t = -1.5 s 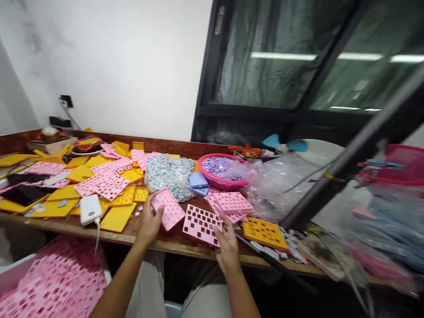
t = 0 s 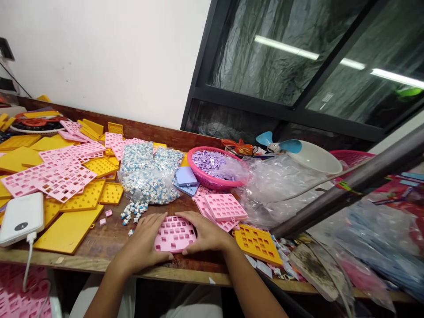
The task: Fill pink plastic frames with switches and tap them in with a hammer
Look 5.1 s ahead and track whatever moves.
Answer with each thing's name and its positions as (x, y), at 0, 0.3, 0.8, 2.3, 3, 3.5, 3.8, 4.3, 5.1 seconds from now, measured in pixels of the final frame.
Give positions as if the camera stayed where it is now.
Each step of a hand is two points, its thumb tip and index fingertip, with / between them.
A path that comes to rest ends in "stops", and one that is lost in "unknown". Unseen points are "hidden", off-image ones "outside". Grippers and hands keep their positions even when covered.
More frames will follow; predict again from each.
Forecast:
pink perforated frame: (175, 235) (175, 237) (175, 237) (169, 240) (175, 247) (177, 247) (177, 248) (175, 240) (175, 240)
small black-handled hammer: (273, 288) (273, 288) (273, 288) hidden (238, 272) (223, 258) (236, 268) (234, 296) (212, 300)
left hand: (170, 256)/(169, 215) (170, 257)/(168, 216) (170, 256)/(167, 215) (165, 254)/(165, 222) (170, 254)/(171, 232) (172, 254)/(171, 231) (172, 254)/(171, 231) (172, 247)/(168, 227) (164, 244)/(168, 229)
right hand: (185, 259)/(175, 215) (184, 259)/(175, 218) (186, 259)/(177, 218) (180, 266)/(178, 224) (262, 307)/(248, 294) (242, 290)/(236, 293) (252, 309)/(241, 303) outside outside

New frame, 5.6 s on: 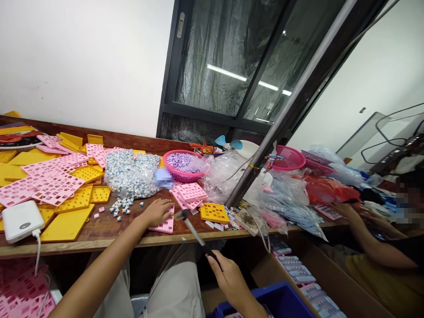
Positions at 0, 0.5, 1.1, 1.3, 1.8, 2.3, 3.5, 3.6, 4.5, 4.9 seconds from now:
small black-handled hammer: (200, 240) (203, 239) (195, 239) (195, 238) (190, 235) (189, 235) (194, 212) (190, 212) (170, 214) (203, 228)
left hand: (173, 212)/(175, 204) (170, 210)/(170, 205) (168, 209)/(162, 205) (169, 209)/(162, 205) (167, 208)/(158, 205) (166, 208)/(157, 206) (160, 224)/(158, 219) (162, 232)/(160, 223) (162, 237)/(159, 224) (172, 228)/(163, 210)
right hand: (212, 256)/(208, 259) (211, 254)/(205, 255) (202, 255)/(199, 260) (203, 255)/(200, 259) (198, 249)/(195, 251) (195, 248)/(195, 254) (201, 227)/(197, 230) (196, 225)/(195, 230) (179, 221)/(183, 227) (214, 239)/(215, 236)

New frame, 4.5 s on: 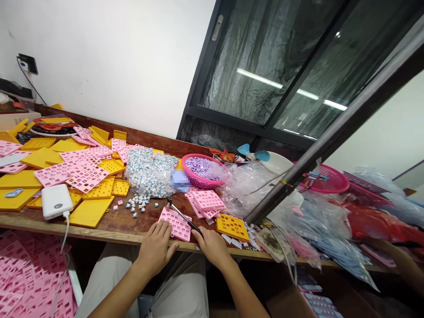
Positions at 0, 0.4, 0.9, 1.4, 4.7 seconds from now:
pink perforated frame: (176, 223) (175, 222) (171, 207) (214, 196) hidden
small black-handled hammer: (186, 220) (217, 241) (208, 232) (216, 230) hidden
left hand: (177, 243)/(174, 228) (187, 235)/(179, 214) (180, 217)/(177, 197) (224, 205)/(215, 192) outside
right hand: (196, 229)/(198, 236) (232, 256)/(232, 254) (230, 243)/(229, 240) (226, 236)/(225, 234) unknown

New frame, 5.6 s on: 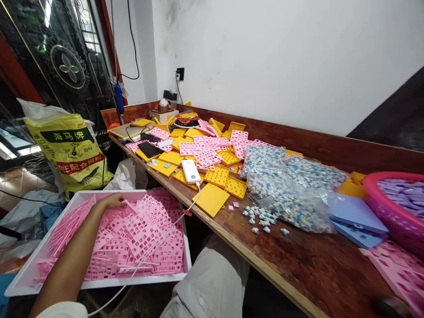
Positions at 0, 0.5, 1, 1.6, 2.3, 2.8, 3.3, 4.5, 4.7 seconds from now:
pink plastic base tray: (130, 207) (128, 188) (155, 209) (300, 238) (394, 284) (420, 294) hidden hidden hidden
pink perforated frame: hidden hidden hidden (148, 236) (202, 229) (289, 219) (358, 295) (342, 286) (335, 283)
left hand: (127, 208)/(122, 206) (127, 180)/(126, 181) (161, 209)/(154, 201) (153, 223)/(151, 216) unknown

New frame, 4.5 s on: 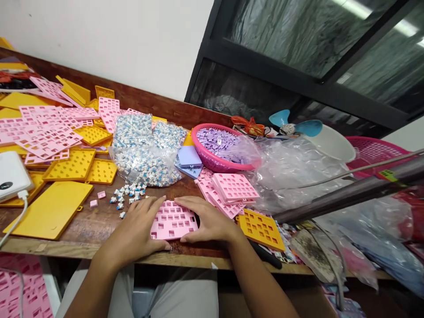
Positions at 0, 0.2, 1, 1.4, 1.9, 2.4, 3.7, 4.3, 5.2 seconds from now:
small black-handled hammer: (258, 251) (258, 251) (258, 251) (258, 251) (235, 235) (235, 249) (228, 259) (240, 266) (238, 271)
pink perforated frame: (174, 221) (171, 221) (167, 221) (165, 222) (172, 227) (178, 230) (179, 228) (181, 221) (181, 219)
left hand: (167, 242)/(169, 198) (165, 240)/(165, 200) (165, 241)/(165, 207) (166, 238)/(162, 211) (166, 241)/(168, 215) (175, 237)/(174, 213) (177, 237)/(173, 212) (179, 229)/(173, 207) (172, 221)/(171, 207)
right hand: (183, 244)/(175, 201) (180, 244)/(171, 202) (170, 245)/(163, 202) (163, 241)/(160, 202) (251, 263)/(252, 250) (262, 280)/(255, 269) (261, 294)/(251, 290) outside outside/(250, 310)

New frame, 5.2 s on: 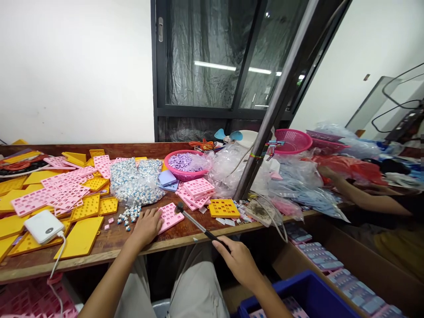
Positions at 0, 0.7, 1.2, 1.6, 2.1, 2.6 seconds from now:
small black-handled hammer: (203, 229) (200, 239) (201, 235) (196, 245) (206, 228) (201, 236)
left hand: (162, 218)/(161, 212) (177, 213)/(178, 209) unknown
right hand: (214, 241)/(213, 246) (216, 250)/(218, 258) (213, 246)/(213, 253) (214, 252)/(217, 260) (215, 244)/(218, 254) (214, 247)/(218, 254)

